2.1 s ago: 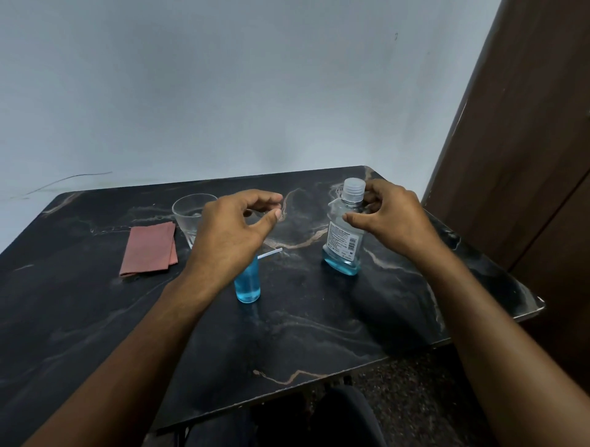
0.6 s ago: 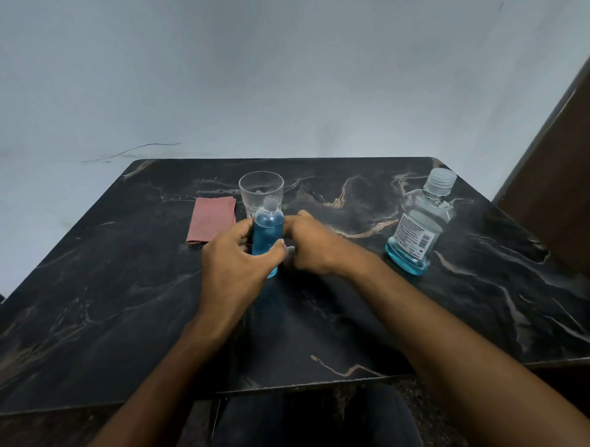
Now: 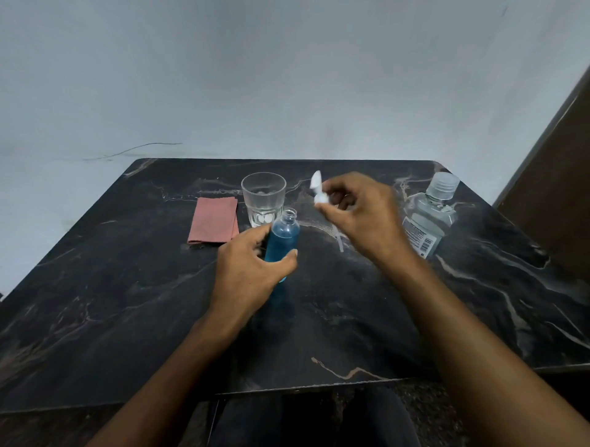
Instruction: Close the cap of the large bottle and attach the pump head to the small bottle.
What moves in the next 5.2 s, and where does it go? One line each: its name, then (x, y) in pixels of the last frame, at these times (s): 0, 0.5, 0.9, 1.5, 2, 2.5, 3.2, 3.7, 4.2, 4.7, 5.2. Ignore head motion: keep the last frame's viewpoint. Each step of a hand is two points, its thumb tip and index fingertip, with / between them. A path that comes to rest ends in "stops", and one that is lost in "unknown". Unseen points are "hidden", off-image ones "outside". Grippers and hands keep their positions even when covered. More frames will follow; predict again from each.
small bottle of blue liquid: (282, 244) (308, 250) (313, 251) (315, 249) (315, 250) (318, 251) (318, 247) (322, 253) stops
white pump head with tube: (321, 197) (392, 116) (363, 155) (330, 203) (329, 203) (334, 204) (333, 200) (336, 206) (339, 203) stops
left hand: (296, 251)/(290, 230) (322, 256)/(318, 236) (329, 258)/(322, 232) (331, 253)/(323, 231) (330, 253)/(320, 237) (334, 253)/(321, 237) (334, 252)/(321, 240) (337, 257)/(327, 246) (339, 253)/(326, 246) stops
right hand: (318, 205)/(322, 189) (395, 115)/(405, 106) (360, 159)/(370, 146) (331, 216)/(336, 191) (329, 216)/(337, 182) (322, 219)/(336, 189) (334, 211)/(317, 204) (334, 217)/(325, 211) (333, 214)/(330, 212) stops

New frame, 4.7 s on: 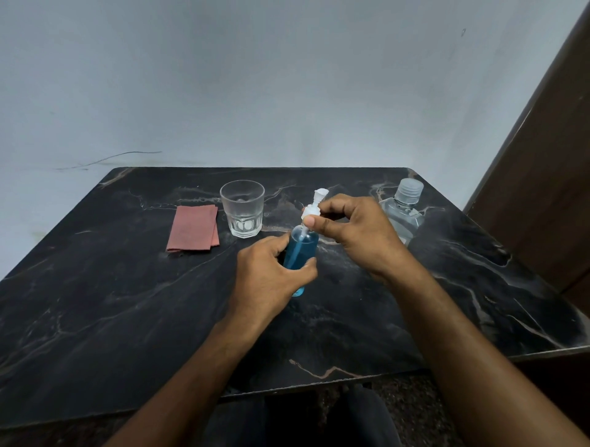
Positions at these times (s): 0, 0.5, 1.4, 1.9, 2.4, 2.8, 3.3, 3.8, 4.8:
right hand: (304, 219)/(309, 219) (303, 220)/(307, 220) (315, 214)/(308, 207) (313, 214)/(309, 207) (302, 222)/(314, 205) (300, 221)/(313, 215) (306, 219)/(308, 217) (294, 220)/(311, 205) (319, 206)/(312, 205)

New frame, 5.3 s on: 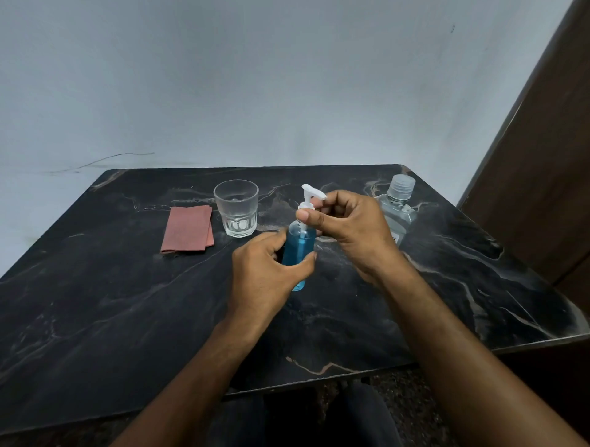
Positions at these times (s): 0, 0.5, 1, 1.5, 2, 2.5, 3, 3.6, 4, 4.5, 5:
right hand: (303, 215)/(308, 207) (304, 216)/(303, 205) (294, 216)/(301, 201) (292, 219)/(302, 212) (284, 216)/(306, 215) (285, 218)/(313, 215) (307, 221)/(302, 207) (300, 214)/(301, 208) (293, 225)/(307, 204) (296, 222)/(299, 207) (298, 215)/(293, 201)

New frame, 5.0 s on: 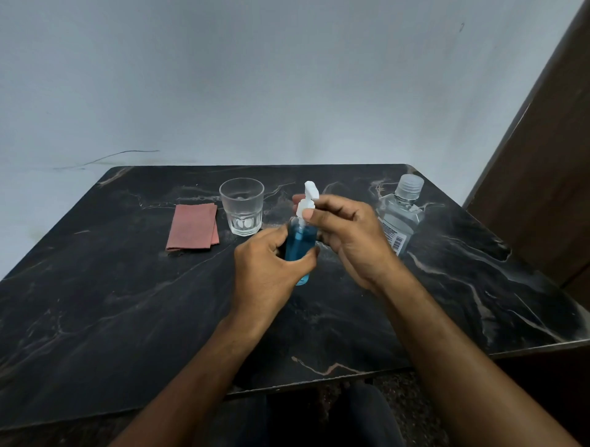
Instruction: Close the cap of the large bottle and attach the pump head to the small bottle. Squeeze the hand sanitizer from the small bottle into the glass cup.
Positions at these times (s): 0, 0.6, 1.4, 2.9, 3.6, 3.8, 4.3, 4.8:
small bottle of blue liquid: (300, 247) (298, 249) (306, 253) (327, 245) (322, 243) stops
white pump head with tube: (308, 202) (306, 203) (310, 203) (318, 199) (308, 210) (307, 214) stops
clear glass cup: (243, 206) (243, 206) (243, 206) (256, 214) (262, 234) stops
left hand: (316, 245)/(304, 235) (315, 249)/(304, 243) (309, 257)/(304, 222) (278, 234)/(251, 192) (279, 265)/(262, 212) stops
right hand: (305, 214)/(300, 200) (294, 219)/(303, 211) (296, 233)/(295, 226) (308, 227)/(326, 188) (300, 246)/(297, 185) (302, 248)/(294, 196) (301, 252)/(293, 194) (304, 252)/(295, 202)

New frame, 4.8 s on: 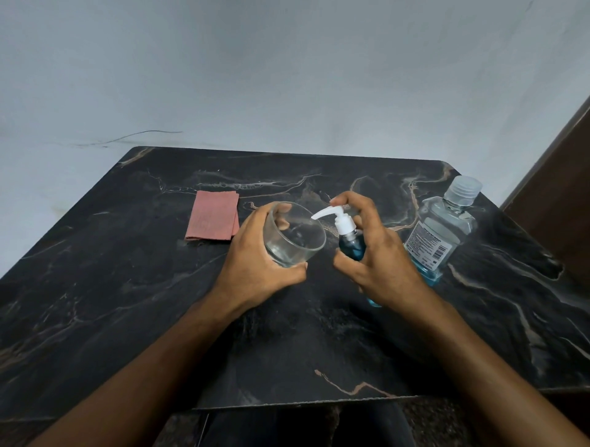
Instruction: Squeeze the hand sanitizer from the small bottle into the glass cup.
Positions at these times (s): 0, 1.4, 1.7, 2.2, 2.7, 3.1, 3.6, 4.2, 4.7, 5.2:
small bottle of blue liquid: (355, 253) (352, 253) (353, 254) (350, 255) (356, 252) (345, 233) (322, 210) stops
white pump head with tube: (341, 218) (341, 220) (342, 221) (337, 219) (355, 195) (355, 185) (333, 169) (325, 168) stops
clear glass cup: (292, 235) (292, 235) (293, 236) (293, 236) (269, 205) (273, 201) stops
left hand: (308, 267)/(289, 206) (310, 267)/(290, 205) (310, 267)/(290, 206) (309, 266)/(290, 206) (295, 212)/(259, 177) (295, 209)/(263, 178) (296, 217)/(254, 177) (276, 234)/(236, 181) (269, 217)/(263, 195) (283, 219)/(287, 200)
right hand: (334, 255)/(331, 200) (332, 254)/(330, 205) (333, 255)/(331, 206) (329, 257)/(328, 195) (333, 229)/(365, 167) (327, 219)/(374, 155) (312, 200)/(330, 160) (307, 201)/(335, 155) (351, 188)/(365, 148) (393, 178)/(394, 156)

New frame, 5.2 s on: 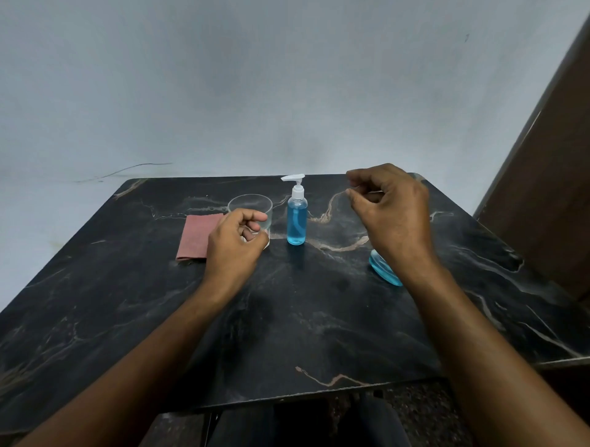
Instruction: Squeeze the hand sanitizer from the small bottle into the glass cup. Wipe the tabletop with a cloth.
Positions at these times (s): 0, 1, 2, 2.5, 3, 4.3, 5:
large clear capped bottle: (383, 267) (399, 240) (334, 206) stops
folded pink cloth: (196, 236) (196, 236) (196, 236) (196, 236) (196, 236) (263, 274) (335, 271)
left hand: (262, 233)/(264, 216) (272, 238)/(276, 224) (232, 242)/(237, 230) (230, 244)/(233, 233) (198, 255)/(203, 241) (225, 288)/(229, 267) (254, 287)/(258, 266)
right hand: (350, 190)/(349, 173) (386, 199)/(404, 196) (332, 169)/(343, 151) (329, 177)/(346, 151) (283, 213)/(276, 205) (276, 299)/(269, 273) (347, 303)/(337, 273)

